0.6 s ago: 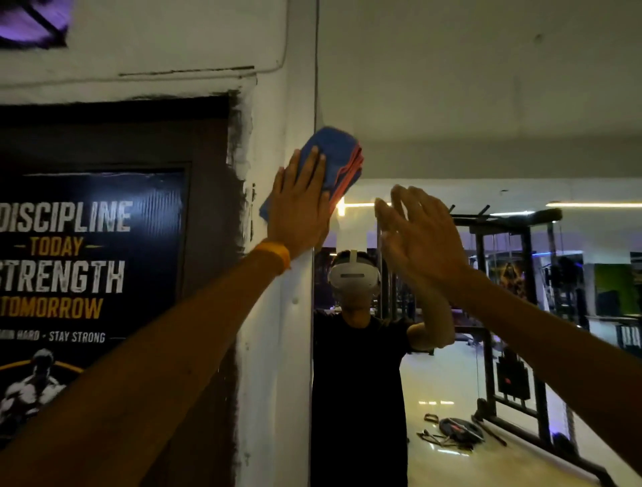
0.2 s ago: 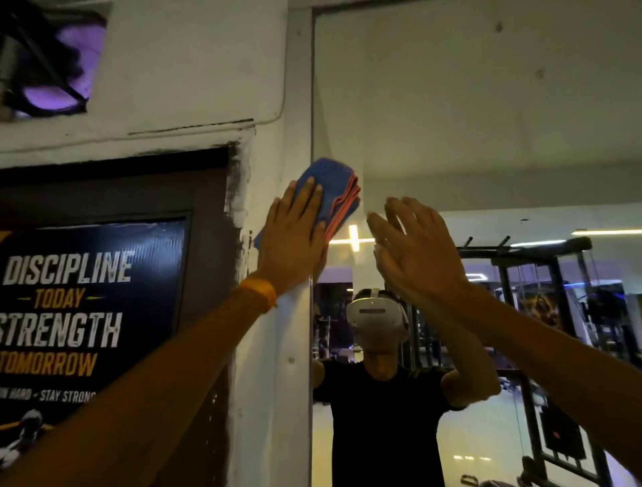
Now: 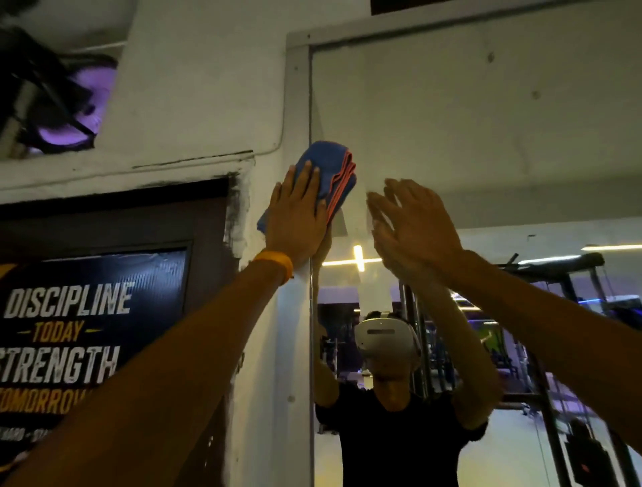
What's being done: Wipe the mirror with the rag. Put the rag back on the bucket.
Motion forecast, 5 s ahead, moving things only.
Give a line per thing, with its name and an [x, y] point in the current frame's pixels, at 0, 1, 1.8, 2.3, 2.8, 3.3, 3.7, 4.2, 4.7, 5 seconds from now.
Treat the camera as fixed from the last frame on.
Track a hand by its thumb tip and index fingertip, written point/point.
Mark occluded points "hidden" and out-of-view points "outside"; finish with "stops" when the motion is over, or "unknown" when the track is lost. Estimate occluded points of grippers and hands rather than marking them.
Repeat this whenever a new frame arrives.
blue rag with red edging: [315, 186] [315, 218] [310, 353] outside hidden hidden hidden hidden hidden hidden
left hand: [325, 200]/[311, 170] [323, 233]/[310, 200] [316, 378]/[311, 336] outside unknown
right hand: [375, 220]/[375, 195] [386, 276]/[387, 246] [413, 446]/[412, 423] outside unknown

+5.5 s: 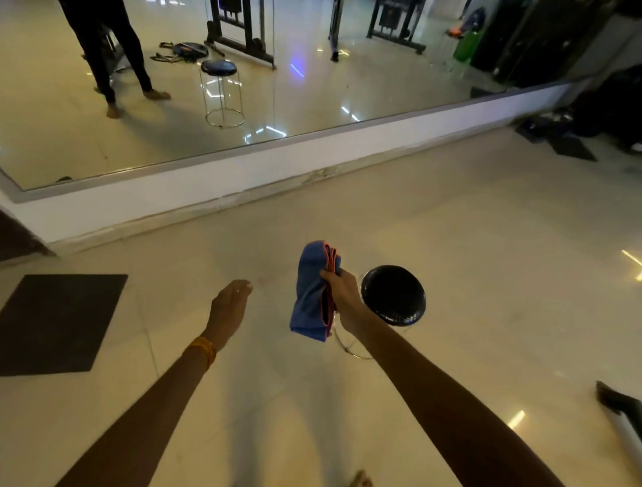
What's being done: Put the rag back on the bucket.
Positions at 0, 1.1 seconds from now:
blue rag with red edging: [315, 290] [457, 261]
left hand: [247, 288]/[251, 285] [405, 264]/[401, 265]
right hand: [320, 277]/[320, 278] [459, 251]/[458, 251]

